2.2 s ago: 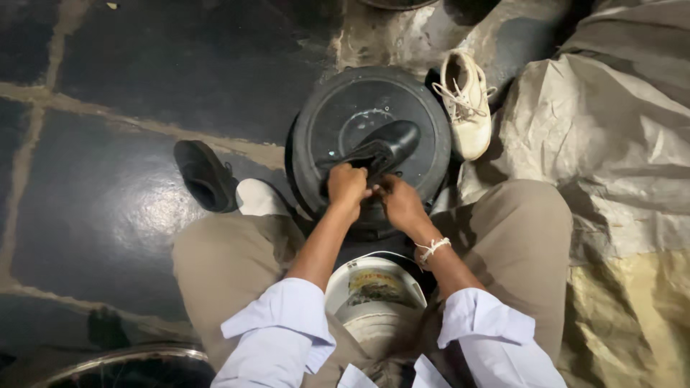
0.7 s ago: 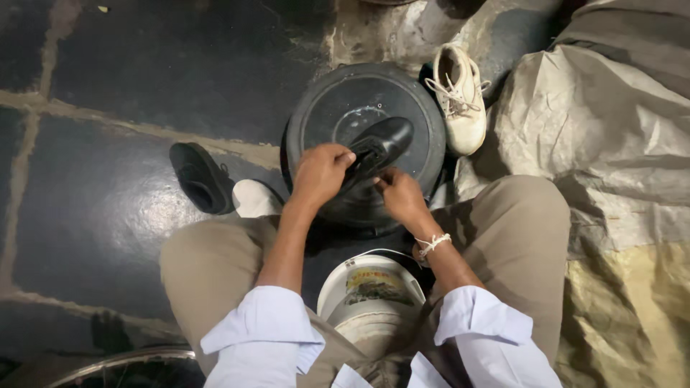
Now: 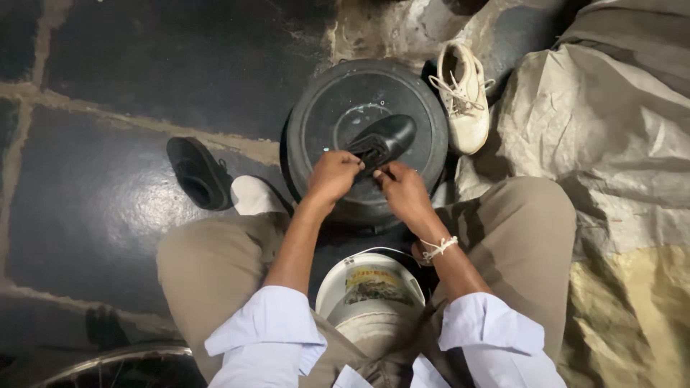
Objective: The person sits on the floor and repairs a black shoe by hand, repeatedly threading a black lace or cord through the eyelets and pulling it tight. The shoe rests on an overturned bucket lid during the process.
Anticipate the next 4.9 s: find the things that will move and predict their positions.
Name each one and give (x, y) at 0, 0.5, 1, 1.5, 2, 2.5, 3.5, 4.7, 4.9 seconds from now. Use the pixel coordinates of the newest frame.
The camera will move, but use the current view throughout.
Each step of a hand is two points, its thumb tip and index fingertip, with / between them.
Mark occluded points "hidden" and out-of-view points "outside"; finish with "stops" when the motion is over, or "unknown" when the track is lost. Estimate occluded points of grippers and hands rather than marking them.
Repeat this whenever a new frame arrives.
black leather shoe: (375, 149) (385, 160) (396, 145) (391, 150) (396, 134) (375, 136) (373, 152) (375, 157) (372, 159)
black shoelace: (369, 160) (367, 166) (380, 151) (380, 155) (384, 141) (369, 148) (391, 154) (344, 146) (361, 154)
left hand: (357, 166)/(358, 165) (348, 159)/(355, 159) (355, 148)/(346, 155) (368, 151)/(343, 154) (367, 138)/(353, 142) (349, 137)/(352, 144) (358, 178)/(356, 172) (279, 113)/(282, 109) (278, 150)/(273, 148)
right hand: (377, 172)/(379, 176) (360, 194)/(359, 187) (354, 199)/(353, 187) (355, 208)/(354, 192) (359, 196)/(362, 183) (386, 170)/(382, 169) (417, 150)/(416, 151) (389, 178)/(407, 184) (385, 172)/(405, 176)

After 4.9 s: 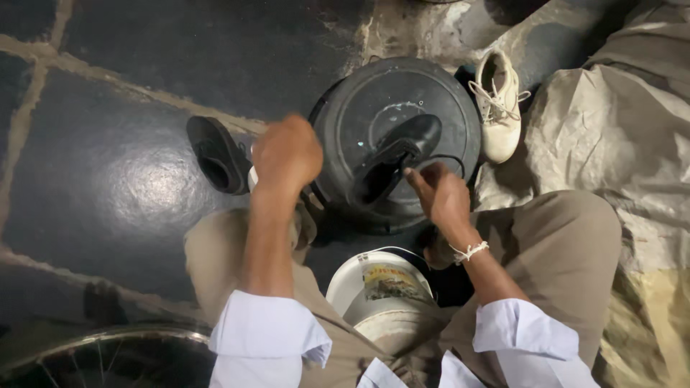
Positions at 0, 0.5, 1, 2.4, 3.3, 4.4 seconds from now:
black shoelace: (390, 151) (374, 164) (369, 163) (409, 161) (407, 162) (402, 141)
left hand: (306, 138)/(300, 136) (284, 170)/(280, 164) (277, 161)/(274, 154) (327, 131)/(331, 120) (324, 138)/(327, 127) (345, 159)/(348, 153)
right hand: (407, 172)/(423, 178) (432, 171)/(444, 148) (419, 171)/(424, 154) (451, 188)/(448, 176) (446, 191)/(441, 177) (434, 145)/(433, 144)

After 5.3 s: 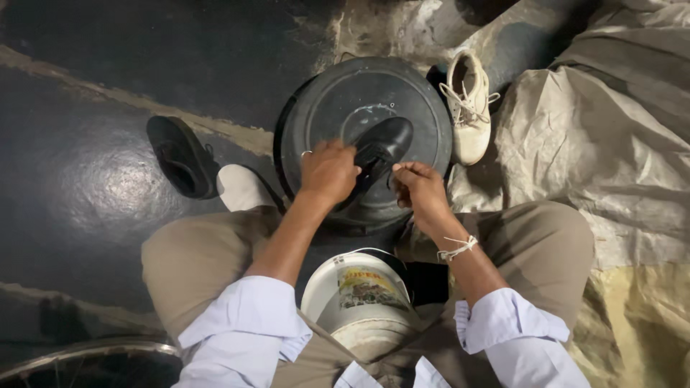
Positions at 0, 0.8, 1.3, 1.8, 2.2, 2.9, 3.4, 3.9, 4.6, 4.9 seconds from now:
black leather shoe: (375, 157) (368, 174) (377, 178) (378, 168) (387, 152) (385, 163) (388, 154) (381, 176) (384, 166) (385, 164)
black shoelace: (379, 160) (389, 151) (383, 155) (386, 153) (390, 144) stops
left hand: (358, 169)/(351, 158) (355, 156)/(353, 159) (364, 153)/(363, 153) (367, 155)/(366, 156) (373, 152)/(371, 148) (375, 155)/(369, 162) (377, 156)/(375, 157) (374, 154)/(372, 156) (375, 151)/(374, 151) (374, 152)/(374, 151)
right hand: (396, 167)/(397, 174) (423, 149)/(421, 147) (392, 165)/(395, 159) (391, 165)/(397, 165) (403, 158)/(405, 148) (399, 168)/(400, 157) (389, 163)/(400, 160) (395, 159)/(399, 158) stops

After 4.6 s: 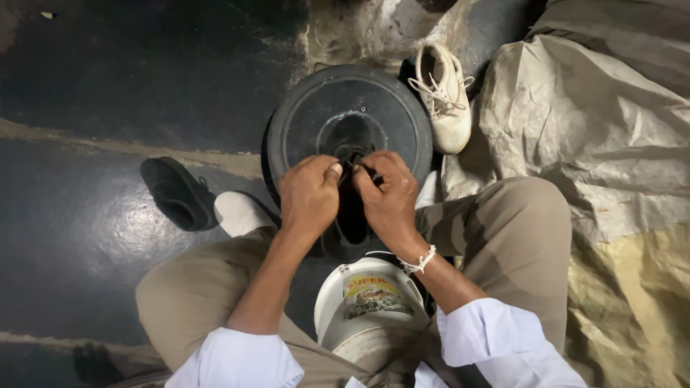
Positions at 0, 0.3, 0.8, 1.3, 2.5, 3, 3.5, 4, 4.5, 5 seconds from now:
black leather shoe: (349, 177) (350, 175) (351, 163) (353, 159) (349, 170) stops
black shoelace: (351, 160) (352, 158) (354, 157) (355, 161) (338, 168) (317, 169) (323, 176) (328, 169) (343, 166) (344, 166)
left hand: (336, 165)/(337, 164) (335, 166)/(337, 163) (344, 171)/(343, 170) (343, 174)/(344, 169) (297, 152)/(305, 158) (226, 144)/(235, 157) (275, 156)/(277, 154) (298, 186)/(292, 170) (330, 177)/(332, 174) (330, 178)/(329, 177)
right hand: (361, 169)/(363, 165) (359, 171)/(363, 165) (358, 167)/(364, 161) (358, 173)/(363, 165) (354, 196)/(383, 167) (352, 198)/(371, 180) stops

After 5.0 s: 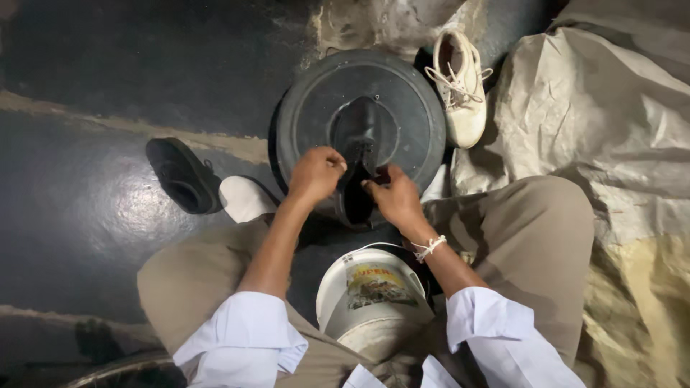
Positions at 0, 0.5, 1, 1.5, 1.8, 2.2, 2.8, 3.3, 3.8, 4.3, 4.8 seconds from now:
black leather shoe: (357, 160) (366, 141) (385, 111) (387, 107) (386, 110) (385, 111) (384, 112) (387, 126) (386, 121) (378, 117) (382, 133)
black shoelace: (358, 154) (371, 149) (389, 128) (391, 126) (391, 126) (390, 124) (390, 124) (395, 128) (392, 124) (385, 124) (387, 133)
left hand: (344, 165)/(342, 165) (355, 162)/(352, 156) (365, 149)/(363, 145) (366, 148)/(366, 143) (366, 148)/(365, 143) (366, 148)/(365, 142) (370, 147)/(368, 131) (381, 153)/(371, 136) (377, 152)/(369, 131) (365, 146)/(358, 130) (375, 149)/(366, 138)
right hand: (366, 184)/(380, 173) (379, 181)/(383, 161) (389, 170)/(402, 140) (394, 169)/(406, 136) (394, 168)/(405, 137) (394, 168)/(404, 137) (393, 166)/(405, 137) (392, 172)/(393, 162) (384, 169)/(383, 156) (378, 166)/(386, 149) (383, 151)/(394, 135)

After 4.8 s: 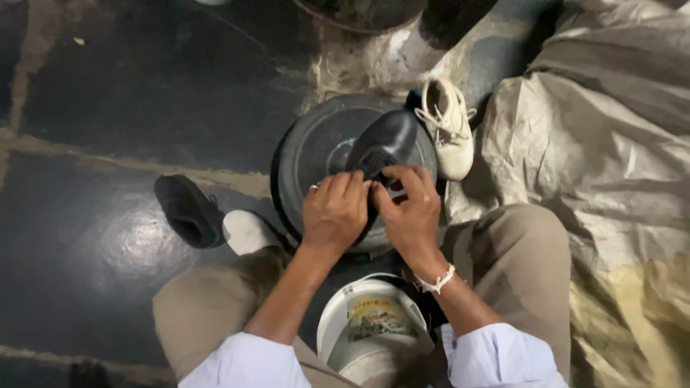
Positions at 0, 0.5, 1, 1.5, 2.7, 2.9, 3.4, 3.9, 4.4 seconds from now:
black leather shoe: (375, 167) (376, 180) (392, 258) (394, 275) (393, 265) (404, 266) (408, 285) (395, 312) (398, 307)
black shoelace: (379, 167) (381, 184) (400, 263) (412, 278) (410, 272) (414, 283) (416, 287) (397, 306) (389, 285)
left hand: (369, 182)/(360, 172) (367, 195)/(359, 194) (367, 292)/(356, 278) (368, 304)/(360, 288) (363, 300)/(360, 281) (371, 302)/(372, 282) (355, 323)/(362, 304) (356, 343)/(369, 320) (355, 333)/(367, 319)
right hand: (377, 184)/(386, 169) (387, 202)/(394, 194) (402, 304)/(417, 284) (447, 321)/(448, 296) (439, 307)/(448, 296) (414, 322)/(429, 311) (432, 337)/(435, 337) (419, 301)/(412, 288) (437, 297)/(408, 275)

